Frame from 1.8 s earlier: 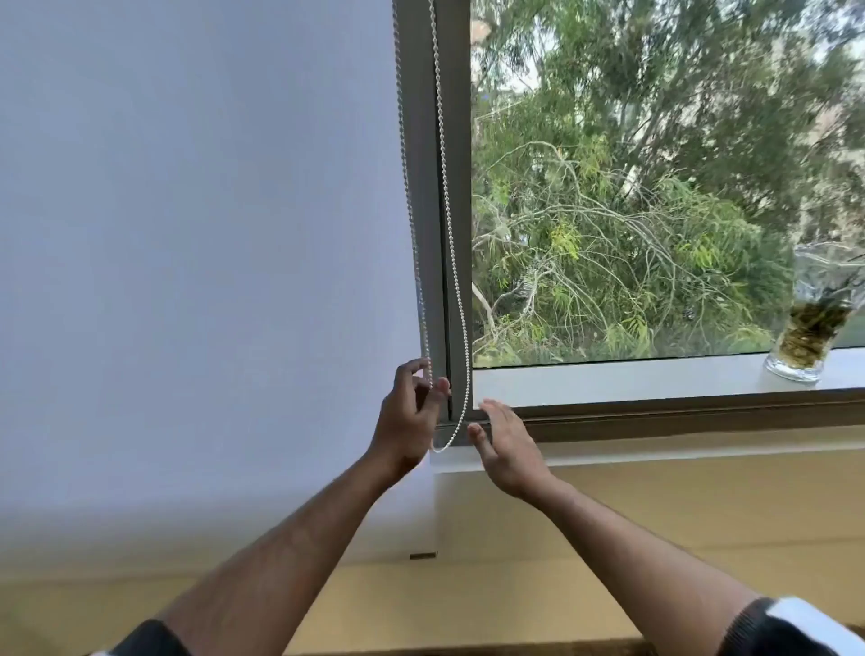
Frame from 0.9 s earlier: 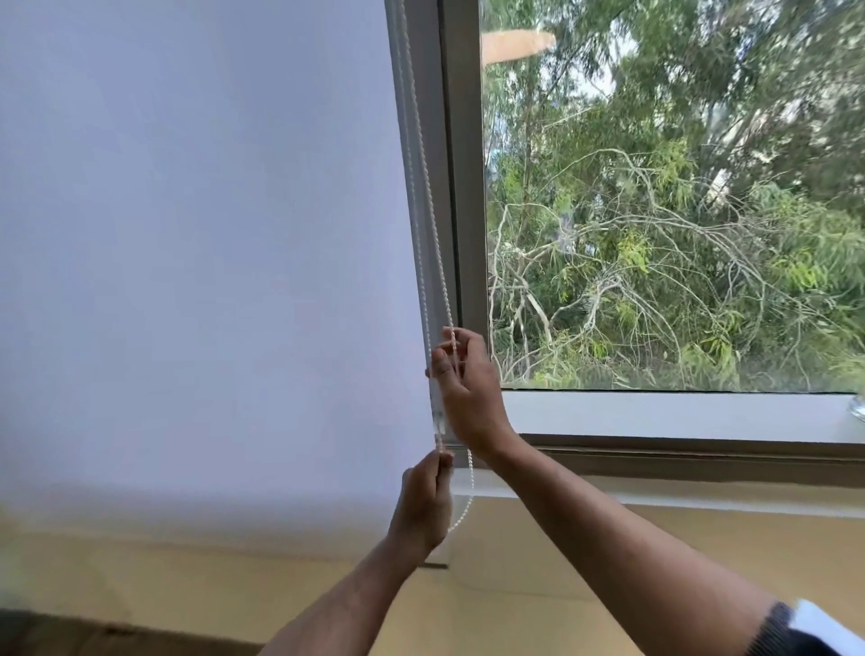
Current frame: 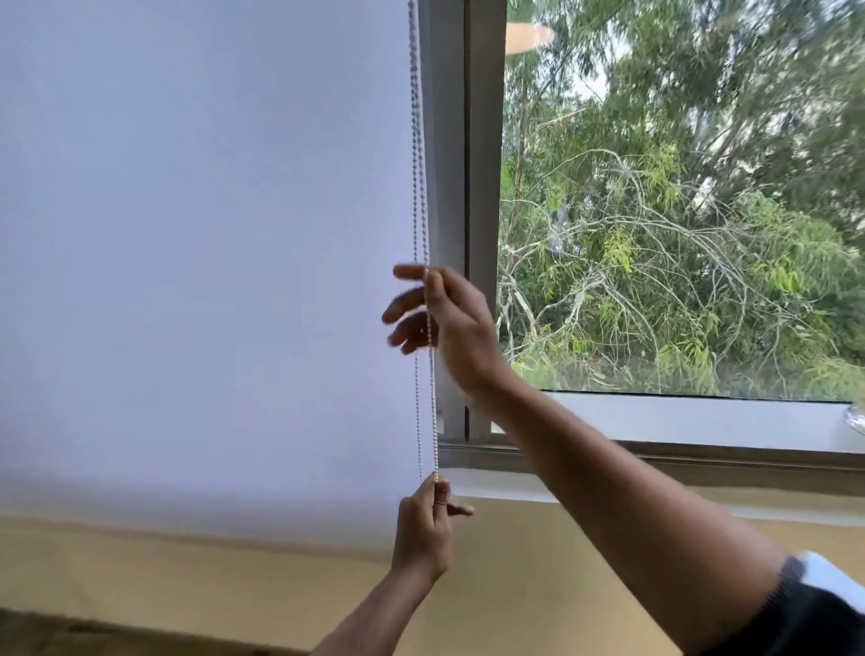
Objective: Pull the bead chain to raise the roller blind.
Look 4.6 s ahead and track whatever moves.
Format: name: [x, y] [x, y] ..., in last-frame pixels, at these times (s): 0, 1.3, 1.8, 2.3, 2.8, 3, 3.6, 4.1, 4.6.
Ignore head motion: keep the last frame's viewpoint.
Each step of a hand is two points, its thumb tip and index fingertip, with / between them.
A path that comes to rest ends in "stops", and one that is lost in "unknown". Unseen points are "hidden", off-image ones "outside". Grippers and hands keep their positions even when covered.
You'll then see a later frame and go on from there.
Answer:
white bead chain: [426, 250] [405, 238] [372, 219] [368, 179] [353, 151] [363, 133] [414, 202] [389, 168] [332, 93]
white roller blind: [214, 271] [150, 231] [127, 208] [117, 184] [88, 161] [80, 141] outside outside outside
left hand: [444, 478]/[449, 500] [388, 178]/[410, 237] [372, 267]/[396, 315] [357, 318]/[371, 363] [334, 114]/[347, 176] [352, 140]/[345, 214] [424, 311]/[428, 377] [370, 327]/[408, 343] outside/[341, 87]
right hand: [434, 275]/[402, 275] [422, 395]/[408, 405] [415, 278]/[387, 292] [360, 221]/[337, 238] [375, 365]/[346, 372] [382, 368]/[361, 381] [422, 153]/[395, 162] [402, 215]/[377, 214] [367, 339]/[349, 359]

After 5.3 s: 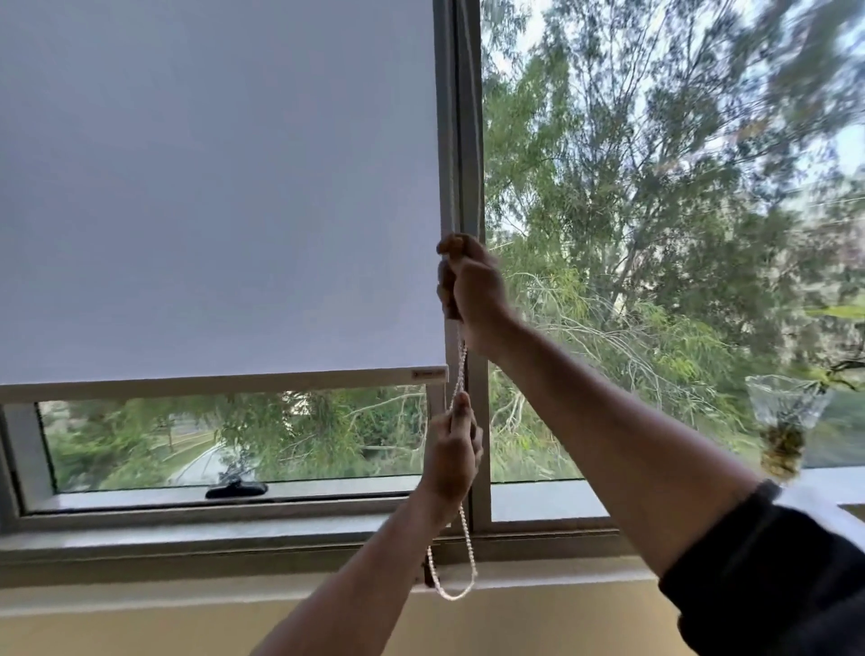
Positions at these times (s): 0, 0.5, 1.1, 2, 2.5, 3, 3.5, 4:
white bead chain: [459, 318] [439, 304] [431, 273] [427, 282] [428, 274] [474, 198] [444, 145] [455, 138]
white roller blind: [220, 193] [209, 174] [207, 147] [169, 103] [152, 46] outside outside outside
left hand: [464, 394]/[468, 438] [395, 251]/[438, 276] [425, 241]/[429, 284] [410, 315]/[446, 340] [425, 147]/[437, 183] [481, 240]/[492, 279] [429, 185]/[471, 223] [445, 38]/[465, 15]
right hand: [455, 255]/[435, 249] [439, 331]/[428, 342] [483, 368]/[478, 355] [436, 270]/[427, 284] [434, 335]/[428, 347] [488, 178]/[460, 185] [457, 119]/[441, 124] [463, 203]/[453, 215]

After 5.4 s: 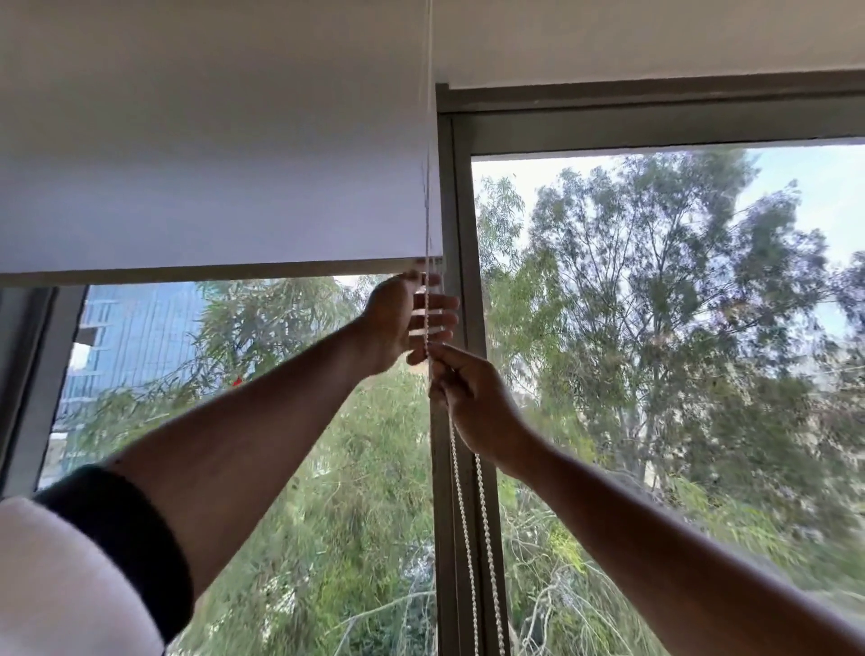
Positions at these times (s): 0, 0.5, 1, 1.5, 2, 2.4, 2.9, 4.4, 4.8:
white bead chain: [428, 338] [448, 343] [458, 331] [437, 340] [412, 341] [428, 352] [449, 360] [459, 299] [445, 284]
white roller blind: [216, 139] [233, 126] [219, 118] [219, 121] [221, 105] [208, 91] [214, 94] [199, 33] [184, 17]
left hand: [415, 274]/[445, 286] [444, 312]/[458, 307] [457, 376]/[470, 376] [415, 325]/[444, 341] [422, 275]/[443, 272] [428, 314]/[437, 301] [454, 407]/[463, 404] [468, 348]/[479, 357] [468, 386]/[469, 403]
right hand: [437, 367]/[410, 355] [466, 393]/[438, 374] [453, 283]/[425, 267] [443, 347]/[414, 332] [423, 402]/[390, 385] [450, 402]/[419, 392] [452, 303]/[422, 285] [468, 301]/[447, 303] [450, 311]/[433, 309]

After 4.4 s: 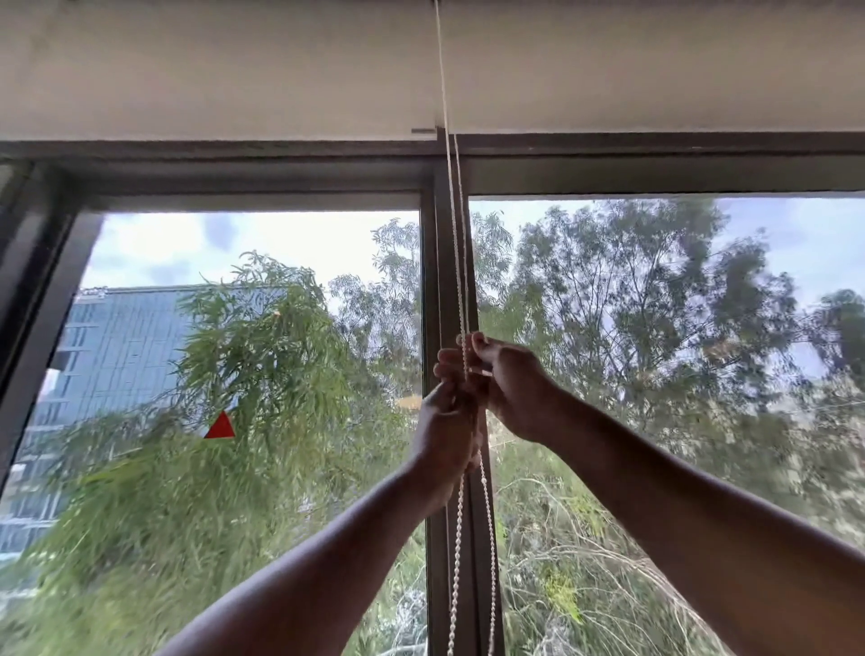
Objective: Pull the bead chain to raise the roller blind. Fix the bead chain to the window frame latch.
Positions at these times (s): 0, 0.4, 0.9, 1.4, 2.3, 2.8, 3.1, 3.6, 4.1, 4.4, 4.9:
white bead chain: [465, 338] [452, 323] [453, 350] [477, 492] [515, 618] outside outside outside outside outside outside
white roller blind: [219, 72] [206, 56] [199, 57] hidden hidden hidden hidden hidden hidden hidden hidden
left hand: [473, 390]/[487, 400] [474, 429]/[477, 449] [475, 464]/[477, 498] [490, 591]/[494, 632] outside outside outside outside outside outside outside
right hand: [474, 340]/[452, 342] [455, 350]/[439, 348] [456, 400]/[440, 390] [465, 522]/[453, 518] outside outside outside outside outside outside outside

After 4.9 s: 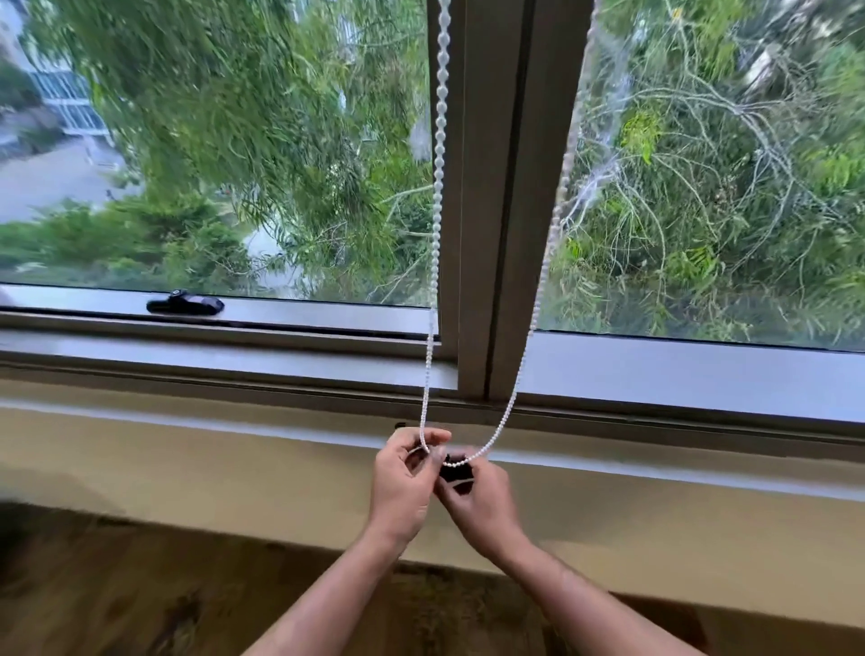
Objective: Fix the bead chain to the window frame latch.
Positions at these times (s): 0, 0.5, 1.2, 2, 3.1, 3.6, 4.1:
white bead chain: [434, 264] [480, 275] [452, 270] [481, 274] [475, 268] [331, 267] [298, 274]
black oblong chain holder: [456, 469] [455, 481] [423, 497] [422, 487] [419, 484] [369, 488] [363, 473]
left hand: [440, 450]/[443, 438] [433, 456]/[448, 463] [415, 458]/[449, 475] [417, 456]/[441, 471] [414, 464]/[431, 481] [369, 472]/[386, 481] [357, 456]/[384, 460]
right hand: [428, 470]/[432, 463] [430, 490]/[436, 476] [431, 472]/[430, 473] [443, 458]/[437, 462] [452, 461]/[426, 443] [399, 439]/[385, 426] [405, 441]/[401, 437]

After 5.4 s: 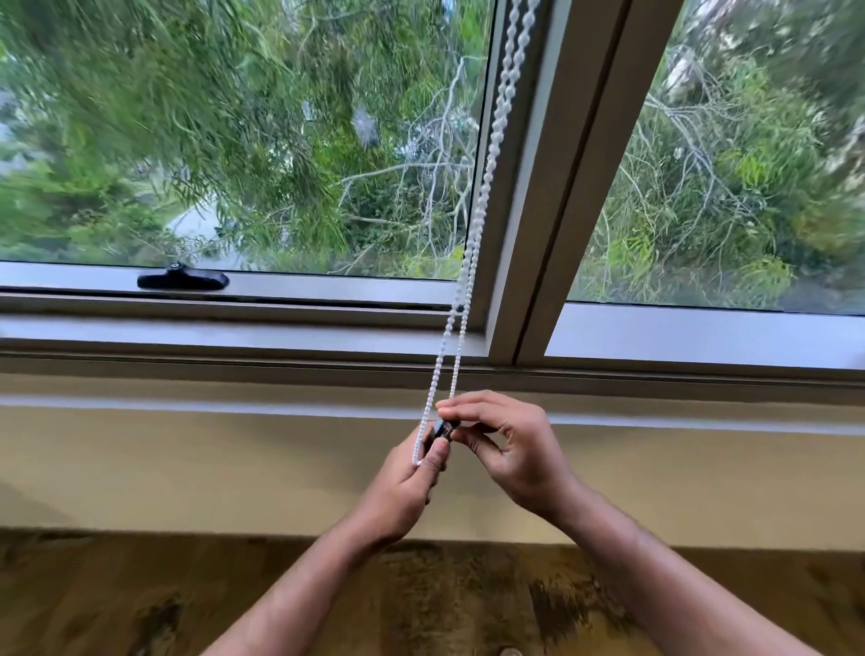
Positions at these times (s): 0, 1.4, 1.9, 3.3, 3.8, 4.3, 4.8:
white bead chain: [472, 250] [582, 255] [533, 242] [506, 188] [513, 187] [528, 181] [532, 184]
black oblong chain holder: [437, 434] [507, 442] [527, 455] [499, 424] [490, 415] stops
small black and silver cap: [447, 426] [515, 423] [530, 441] [496, 414] [489, 406] stops
left hand: [448, 437]/[452, 445] [509, 456]/[519, 443] [532, 466]/[551, 444] [496, 399]/[514, 403] [484, 392]/[501, 401] stops
right hand: [458, 427]/[446, 407] [533, 433]/[510, 403] [564, 447]/[538, 428] [501, 402]/[499, 409] [498, 399]/[491, 402] stops

